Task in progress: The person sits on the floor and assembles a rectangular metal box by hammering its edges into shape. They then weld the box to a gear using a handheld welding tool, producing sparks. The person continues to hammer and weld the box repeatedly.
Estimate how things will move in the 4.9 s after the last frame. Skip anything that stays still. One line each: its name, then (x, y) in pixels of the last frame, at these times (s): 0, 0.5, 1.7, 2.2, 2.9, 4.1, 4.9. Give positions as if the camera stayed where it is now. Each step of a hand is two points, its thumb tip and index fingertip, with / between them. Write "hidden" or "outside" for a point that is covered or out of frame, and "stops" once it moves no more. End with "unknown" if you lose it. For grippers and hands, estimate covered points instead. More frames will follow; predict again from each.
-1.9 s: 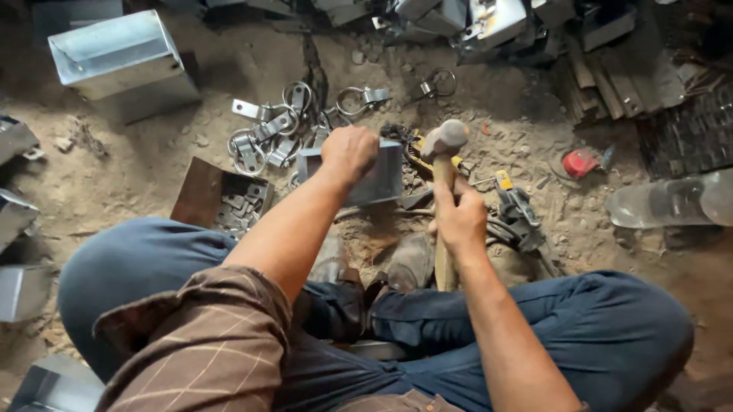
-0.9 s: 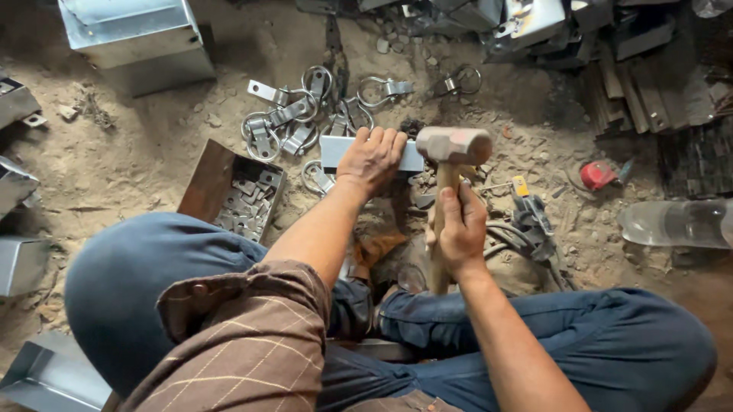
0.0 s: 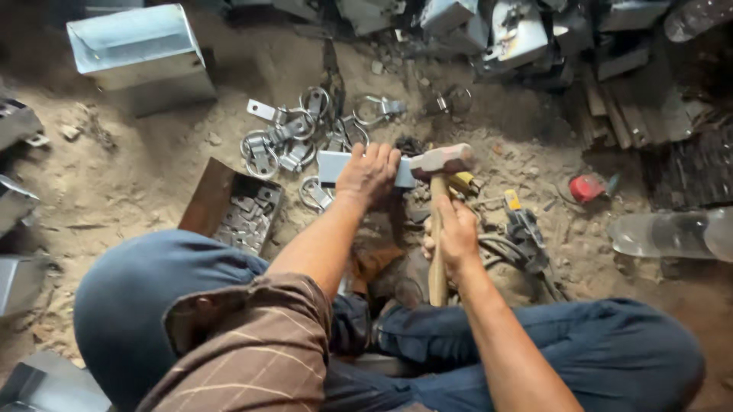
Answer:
rectangular sheet metal box: (366, 171) (371, 168) (409, 171) (409, 170) (413, 171) (405, 172) (419, 216)
wooden-handled hammer: (440, 206) (450, 189) (476, 200) (452, 210) (457, 207) (458, 227) (465, 243)
left hand: (390, 165)/(393, 155) (391, 166)/(393, 156) (388, 149)/(396, 134) (385, 170)/(390, 145) (393, 168)/(397, 147) (387, 168)/(395, 142) (408, 183)/(404, 178)
right hand: (444, 194)/(436, 205) (440, 185)/(444, 175) (471, 193)/(466, 192) (438, 210)/(446, 187) (446, 204)/(444, 198) (442, 221)/(452, 205) (436, 232)/(440, 212)

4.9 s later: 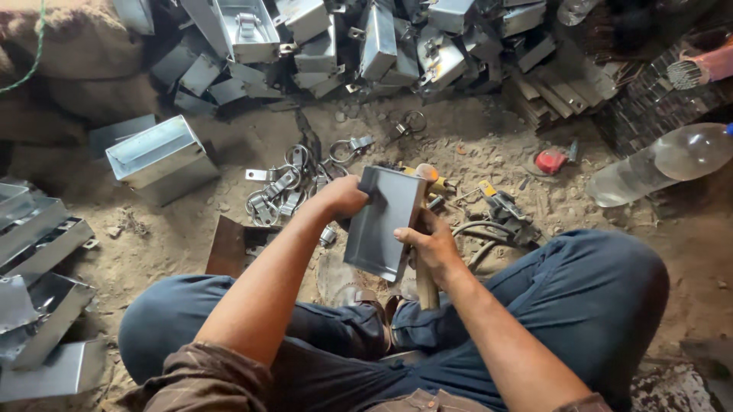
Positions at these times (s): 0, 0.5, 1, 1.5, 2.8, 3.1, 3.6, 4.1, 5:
rectangular sheet metal box: (384, 222) (370, 264) (357, 192) (356, 163) (401, 167) (389, 207) (369, 200) (365, 178) (369, 180)
wooden-handled hammer: (426, 235) (411, 237) (448, 205) (384, 216) (439, 201) (445, 214) (428, 217) (383, 203) (386, 196)
left hand: (368, 196)/(366, 194) (391, 231)/(382, 228) (329, 183)/(330, 186) (327, 175)/(330, 174) (404, 189)/(410, 201) (365, 211)/(343, 206) (352, 199)/(356, 177) (351, 200)/(333, 166) (350, 191)/(340, 167)
right hand: (397, 231)/(400, 214) (387, 253)/(387, 237) (416, 211)/(444, 193) (379, 220)/(379, 200) (402, 206)/(414, 200) (411, 214)/(418, 209) (401, 211)/(425, 190) (377, 212)/(385, 180) (377, 198)/(386, 171)

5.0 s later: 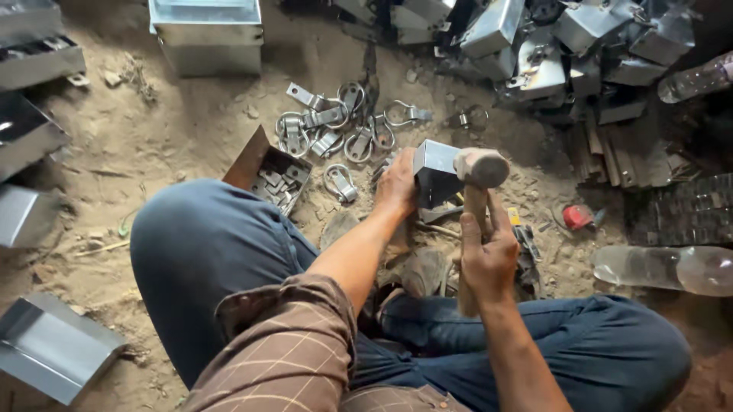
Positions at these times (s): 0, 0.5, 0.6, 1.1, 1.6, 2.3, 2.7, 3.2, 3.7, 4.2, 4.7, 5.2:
rectangular sheet metal box: (438, 174) (397, 163) (398, 164) (389, 167) (392, 169) (393, 165) (393, 166) (398, 166) (403, 168) (446, 180) (407, 164) (406, 158)
wooden-handled hammer: (475, 213) (483, 226) (478, 227) (456, 219) (468, 206) (468, 226) (463, 212) (465, 232) (406, 273) (424, 283) (410, 286) (410, 286)
left hand: (411, 176)/(413, 147) (417, 167)/(423, 155) (414, 166)/(420, 157) (412, 163)/(414, 158) (410, 163)/(413, 159) (410, 164)/(411, 159) (414, 162)/(416, 156) (413, 167)/(419, 156) (418, 171)/(428, 156) (429, 169)/(444, 150) (423, 163)/(430, 154) (418, 170)/(429, 156)
right hand: (467, 212)/(486, 185) (474, 223)/(474, 210) (463, 226)/(466, 213) (452, 213)/(456, 201) (459, 197)/(460, 189) (455, 224)/(461, 212) (453, 205)/(456, 193) (450, 227)/(451, 230) (393, 272)/(412, 249) (406, 268)/(419, 263) (534, 183)/(545, 180) (523, 242)/(536, 248)

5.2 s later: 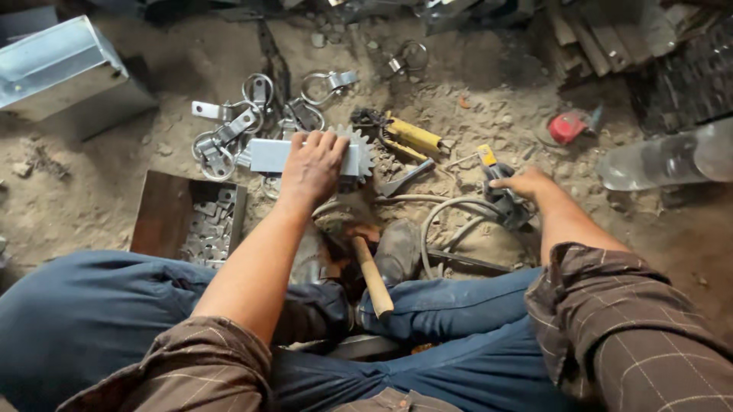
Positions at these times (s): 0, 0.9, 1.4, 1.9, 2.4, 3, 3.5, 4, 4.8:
rectangular sheet metal box: (304, 159) (308, 169) (309, 162) (318, 182) stops
yellow and black welding electrode holder: (502, 189) (533, 159) (466, 190) (446, 171) (452, 158) (471, 168) (429, 167) (445, 184) (448, 187)
left hand: (336, 159)/(342, 140) (331, 158)/(335, 136) (334, 155)/(350, 122) (455, 191)/(424, 162) (426, 177)/(432, 158) (443, 202)/(429, 170) (407, 199)/(405, 186) (417, 217)/(416, 200) (426, 223)/(422, 208)
right hand: (491, 185)/(510, 186) (542, 148)/(537, 155) (486, 176)/(465, 184) (437, 197)/(440, 182) (459, 172)/(478, 145) (471, 181)/(464, 164) (431, 218)/(452, 164) (432, 212)/(446, 180) (425, 216)/(451, 184)

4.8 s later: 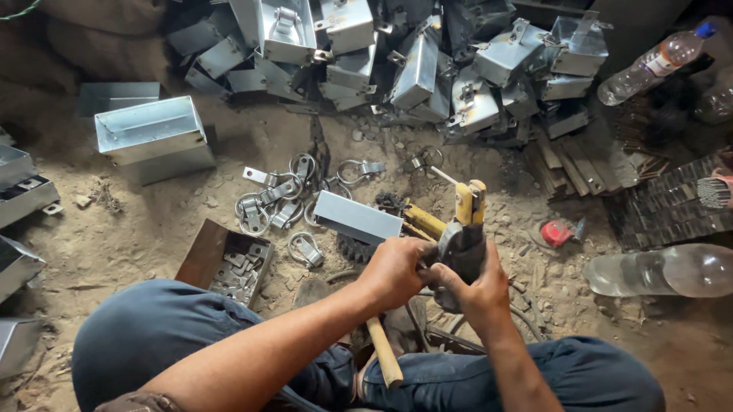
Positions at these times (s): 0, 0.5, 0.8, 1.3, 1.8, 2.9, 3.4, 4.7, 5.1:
rectangular sheet metal box: (357, 220) (357, 220) (357, 220) (373, 215) (360, 214) stops
yellow and black welding electrode holder: (462, 243) (462, 248) (466, 250) (433, 282) (425, 287) stops
left hand: (440, 274)/(436, 260) (430, 277)/(436, 267) (435, 283)/(435, 272) (358, 234)/(376, 195) (350, 214)/(369, 197) (358, 229)/(368, 202) stops
right hand: (438, 269)/(462, 245) (437, 264)/(459, 249) (439, 262)/(459, 248) (404, 291)/(425, 283) (399, 294)/(423, 287) stops

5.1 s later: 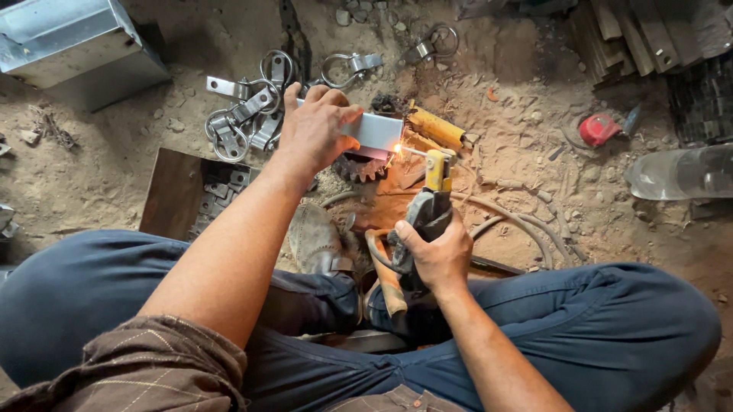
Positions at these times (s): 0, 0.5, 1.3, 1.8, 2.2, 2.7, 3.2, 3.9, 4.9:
yellow and black welding electrode holder: (429, 211) (443, 206) (431, 210) (431, 211) (434, 208) (439, 204) (430, 208) (429, 207) (451, 199)
left hand: (351, 149)/(361, 114) (354, 146)/(360, 110) (352, 149)/(362, 114) (349, 142)/(362, 109) (347, 140)/(354, 104) (349, 146)/(357, 110) (352, 148)/(360, 114) (349, 148)/(359, 115) (346, 138)/(357, 92)
right hand: (397, 223)/(428, 210) (406, 220)/(431, 207) (396, 224)/(427, 212) (404, 227)/(428, 216) (406, 225)/(431, 215) (405, 216)/(429, 206) (397, 221)/(424, 209) (397, 221)/(420, 212) (419, 207)/(433, 197)

